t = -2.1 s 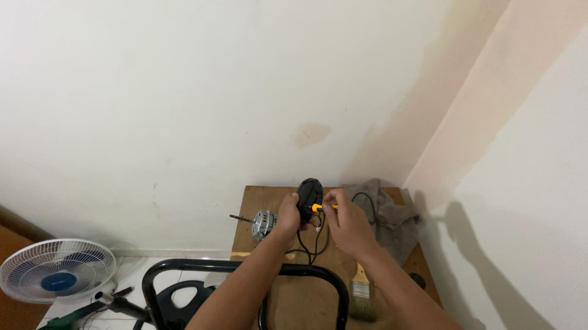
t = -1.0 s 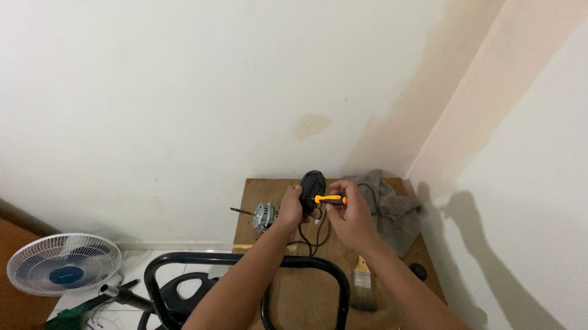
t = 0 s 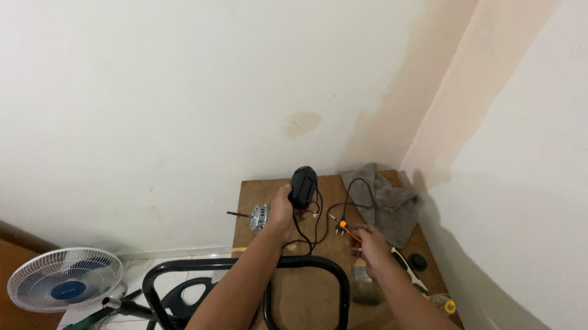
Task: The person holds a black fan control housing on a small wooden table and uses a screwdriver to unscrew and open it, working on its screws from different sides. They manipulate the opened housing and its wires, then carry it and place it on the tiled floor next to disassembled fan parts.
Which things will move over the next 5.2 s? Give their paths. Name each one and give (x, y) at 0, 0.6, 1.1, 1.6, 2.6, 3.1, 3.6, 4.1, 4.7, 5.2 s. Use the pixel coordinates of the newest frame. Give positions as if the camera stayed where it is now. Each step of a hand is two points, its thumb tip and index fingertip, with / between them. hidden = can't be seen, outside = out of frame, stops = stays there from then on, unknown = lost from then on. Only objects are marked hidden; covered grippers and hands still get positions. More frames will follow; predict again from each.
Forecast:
orange and black screwdriver: (346, 229) (340, 257) (336, 257) stops
black fan control housing with switch and wires: (302, 187) (314, 192) (353, 213) (334, 199) (339, 216) (338, 208) (328, 206) (330, 209) (335, 220) (329, 213)
black housing back cover: (305, 188) (321, 192) (363, 216) (344, 200) (352, 216) (349, 221) (348, 221) (349, 213) (353, 226) (350, 220)
black power cord: (314, 241) (314, 241) (338, 228) (359, 216) (332, 237) (316, 249) (316, 249) (316, 249) (375, 204) (322, 238)
left hand: (288, 186)/(305, 193) (321, 200)/(305, 185) (350, 237)/(353, 201) (339, 216)/(327, 185) (343, 239)/(335, 203) (342, 225)/(334, 197) (332, 215)/(335, 208) (342, 235)/(332, 208) (338, 246)/(336, 215) (338, 237)/(334, 214)
right hand: (356, 230)/(351, 227) (329, 259)/(336, 253) (353, 212)/(334, 206) (375, 223)/(358, 231) (352, 224)/(348, 213) (359, 224)/(347, 221) (351, 226)/(342, 220) (346, 221)/(343, 220) (382, 202)/(377, 197) (354, 212)/(354, 202)

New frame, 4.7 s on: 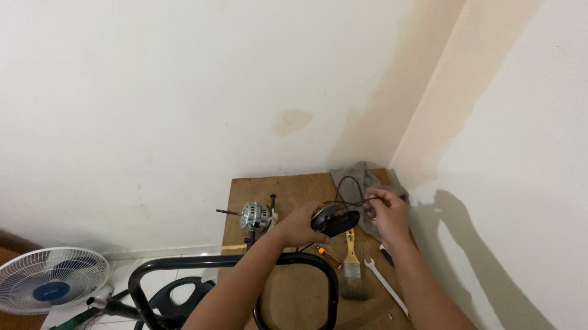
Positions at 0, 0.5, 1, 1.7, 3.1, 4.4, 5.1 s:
black fan control housing with switch and wires: (325, 217) (319, 210) (293, 187) (296, 188) (323, 212) (319, 227) (329, 207)
black housing back cover: (343, 223) (340, 216) (355, 236) (341, 258) (346, 269) stops
black power cord: (364, 201) (309, 233) (309, 233) (309, 233) (322, 236) (321, 203) (308, 232)
left hand: (328, 243)/(326, 212) (328, 234)/(325, 211) (296, 186)/(293, 189) (296, 184)/(295, 189) (315, 203)/(315, 209) (314, 204)/(310, 223) (308, 189)/(294, 197)
right hand: (371, 199)/(367, 195) (343, 209)/(344, 199) (347, 228)/(355, 219) (332, 268)/(338, 251) (344, 201)/(345, 203) (331, 206)/(333, 205) (352, 193)/(353, 195)

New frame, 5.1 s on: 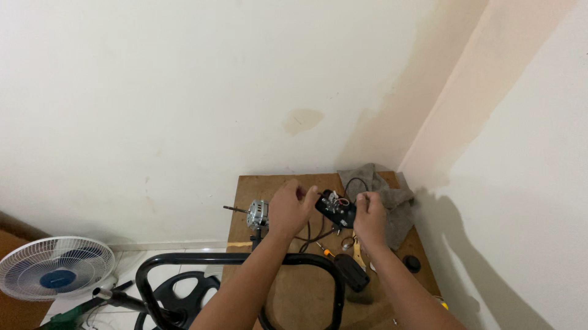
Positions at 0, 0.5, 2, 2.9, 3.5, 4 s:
black fan control housing with switch and wires: (336, 209) (321, 215) (315, 219) (323, 225) (317, 222) (322, 228)
black power cord: (317, 235) (333, 241) (344, 216) (350, 222) stops
left hand: (316, 190)/(301, 197) (319, 185)/(319, 198) (312, 190)/(312, 201) (318, 196)/(309, 203) (311, 196)/(306, 205) (320, 202)/(312, 207)
right hand: (360, 195)/(360, 197) (338, 204)/(337, 207) (351, 215)/(353, 221) (364, 222)/(367, 230) (356, 219)/(360, 227) (355, 217)/(358, 224)

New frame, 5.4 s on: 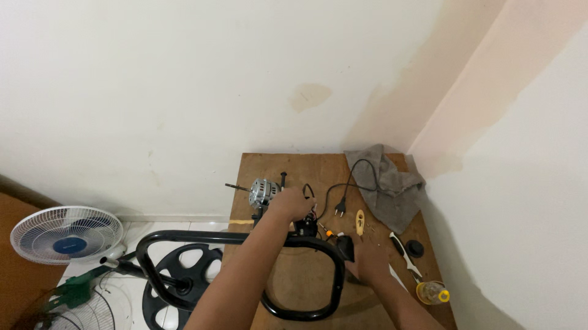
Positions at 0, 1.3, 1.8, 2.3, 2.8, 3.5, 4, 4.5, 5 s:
black fan control housing with switch and wires: (307, 225) (314, 249) (329, 236) (342, 247) stops
black housing back cover: (346, 248) (403, 233) (362, 236) (353, 218) (337, 194) (336, 199) stops
left hand: (314, 201)/(299, 203) (316, 234)/(315, 225) (328, 223)/(324, 221) (348, 197)/(334, 197) (330, 188)/(325, 182) (332, 194)/(327, 186) (331, 197)/(328, 191) stops
right hand: (347, 264)/(351, 233) (414, 228)/(403, 223) (364, 237)/(359, 230) (356, 223)/(352, 212) (371, 221)/(374, 215) (367, 230)/(368, 228) (360, 235)/(361, 232) (373, 231)/(376, 231) (367, 238)/(372, 240)

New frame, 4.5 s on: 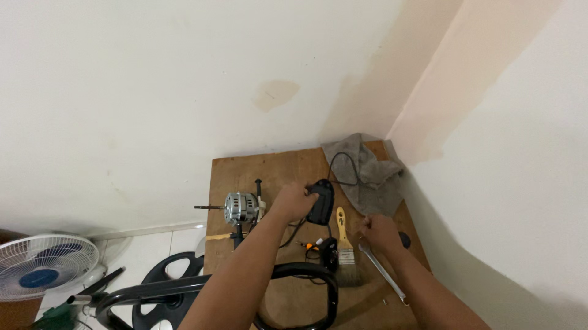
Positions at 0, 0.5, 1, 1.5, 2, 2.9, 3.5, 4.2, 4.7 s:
black housing back cover: (320, 202) (319, 201) (318, 201) (317, 201) (319, 202) (319, 203) (318, 203) (311, 178) (316, 186)
left hand: (316, 196)/(312, 189) (316, 196)/(312, 189) (315, 195)/(312, 186) (314, 195)/(310, 188) (315, 197)/(309, 189) (317, 197)/(312, 192) (315, 196)/(309, 189) (305, 174)/(297, 169) (312, 179)/(311, 178)
right hand: (359, 224)/(362, 223) (354, 231)/(359, 232) (365, 224)/(369, 226) (364, 232)/(367, 231) (348, 227)/(349, 224) (347, 223)/(350, 220) (342, 230)/(337, 224) (342, 229)/(342, 224) (320, 183)/(324, 179)

